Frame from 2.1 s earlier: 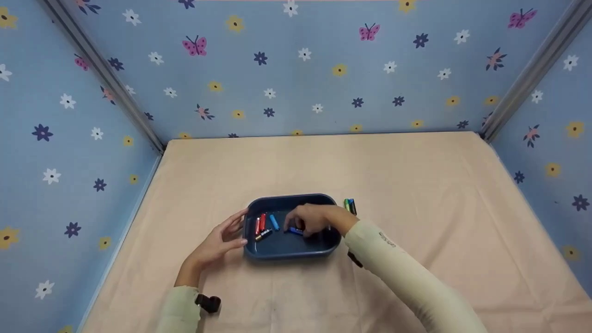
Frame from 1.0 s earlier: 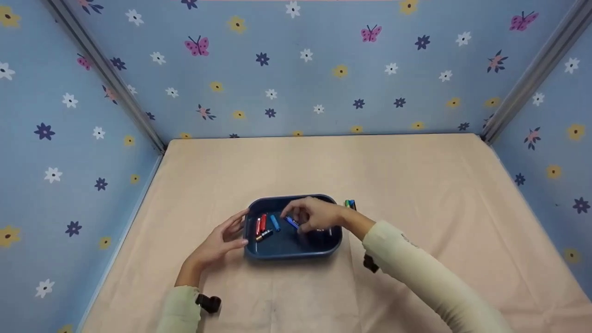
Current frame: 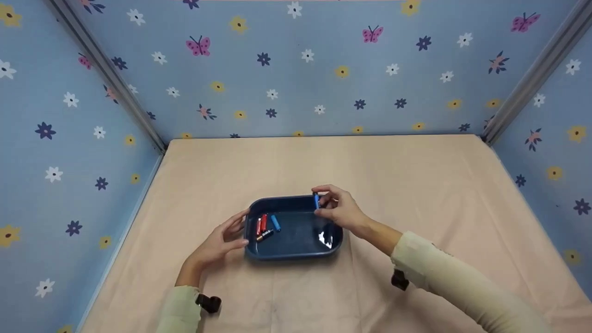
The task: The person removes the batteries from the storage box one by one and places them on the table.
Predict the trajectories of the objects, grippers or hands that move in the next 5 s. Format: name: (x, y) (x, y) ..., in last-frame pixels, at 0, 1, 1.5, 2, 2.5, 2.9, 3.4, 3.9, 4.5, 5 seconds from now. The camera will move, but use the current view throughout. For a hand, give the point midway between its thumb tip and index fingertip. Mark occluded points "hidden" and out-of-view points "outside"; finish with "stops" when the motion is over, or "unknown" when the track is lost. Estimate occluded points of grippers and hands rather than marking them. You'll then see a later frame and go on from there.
dark blue battery: (316, 201) (358, 198) (362, 205) (360, 207) stops
right hand: (307, 198) (349, 195) (353, 201) (351, 204) (350, 205) (349, 205) (349, 202) (349, 192) (328, 194) (310, 195)

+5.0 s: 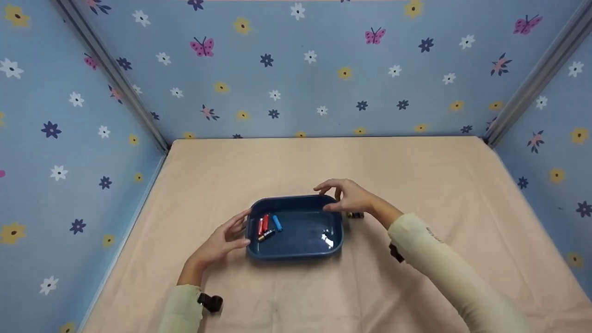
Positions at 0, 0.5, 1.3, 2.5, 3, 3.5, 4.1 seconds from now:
light blue battery: (277, 223) (277, 223) (277, 223) (277, 223) (277, 225) (279, 229) (290, 236)
right hand: (312, 195) (308, 192) (280, 198) (270, 220) (269, 224) (271, 227) (284, 233)

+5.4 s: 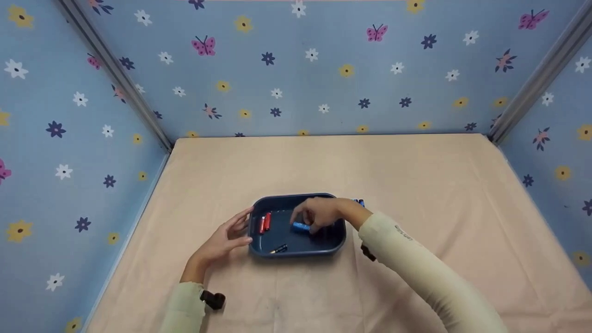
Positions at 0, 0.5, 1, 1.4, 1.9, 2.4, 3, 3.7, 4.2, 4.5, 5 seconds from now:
light blue battery: (302, 227) (302, 219) (316, 209) (330, 203) (358, 197) (366, 202) (367, 207) stops
right hand: (295, 224) (295, 215) (307, 207) (322, 200) (349, 194) (359, 197) (359, 203) (358, 204) (358, 196) (356, 190) (334, 191)

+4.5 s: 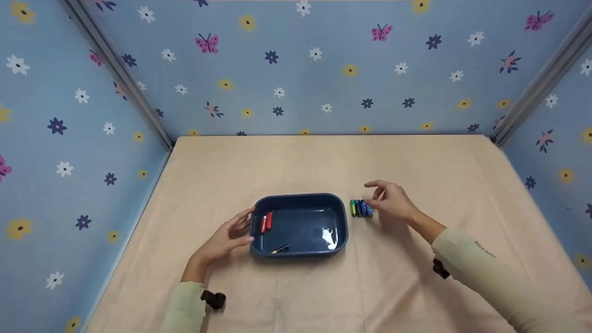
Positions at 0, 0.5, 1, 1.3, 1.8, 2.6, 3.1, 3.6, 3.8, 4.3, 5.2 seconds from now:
right hand: (358, 190) (337, 192) (319, 192) (308, 195) (290, 208) (276, 229) (270, 241) (274, 246) (277, 246) (279, 245) (286, 245)

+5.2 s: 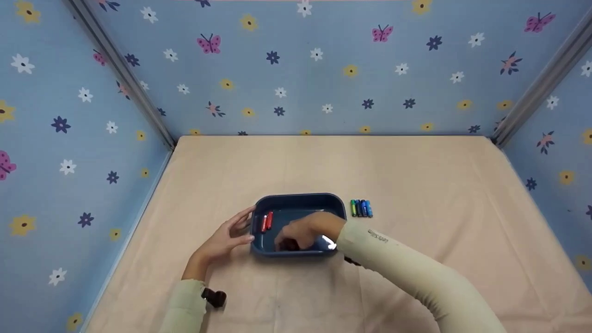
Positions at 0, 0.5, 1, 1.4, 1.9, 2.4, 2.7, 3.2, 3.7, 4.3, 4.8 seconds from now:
black and copper battery: (286, 249) (289, 247) (293, 248) (293, 241) (288, 228) (288, 214) (293, 212) (311, 209) (335, 205) (370, 204) (378, 204)
right hand: (285, 244) (287, 244) (290, 242) (289, 236) (282, 227) (281, 213) (286, 211) (304, 207) (327, 203) (364, 201) (371, 202)

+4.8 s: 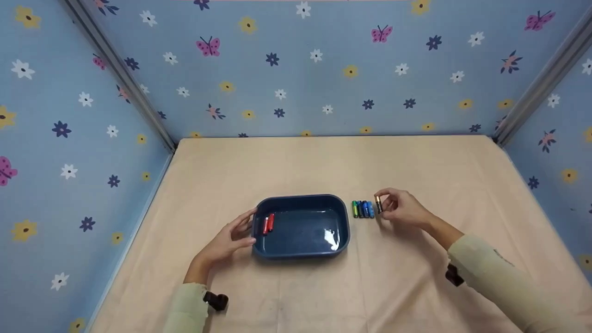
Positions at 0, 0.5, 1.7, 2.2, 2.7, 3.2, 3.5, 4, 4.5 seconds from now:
right hand: (372, 203) (370, 206) (368, 196) (361, 182) (341, 182) (320, 185) (306, 187) (287, 194) (273, 205)

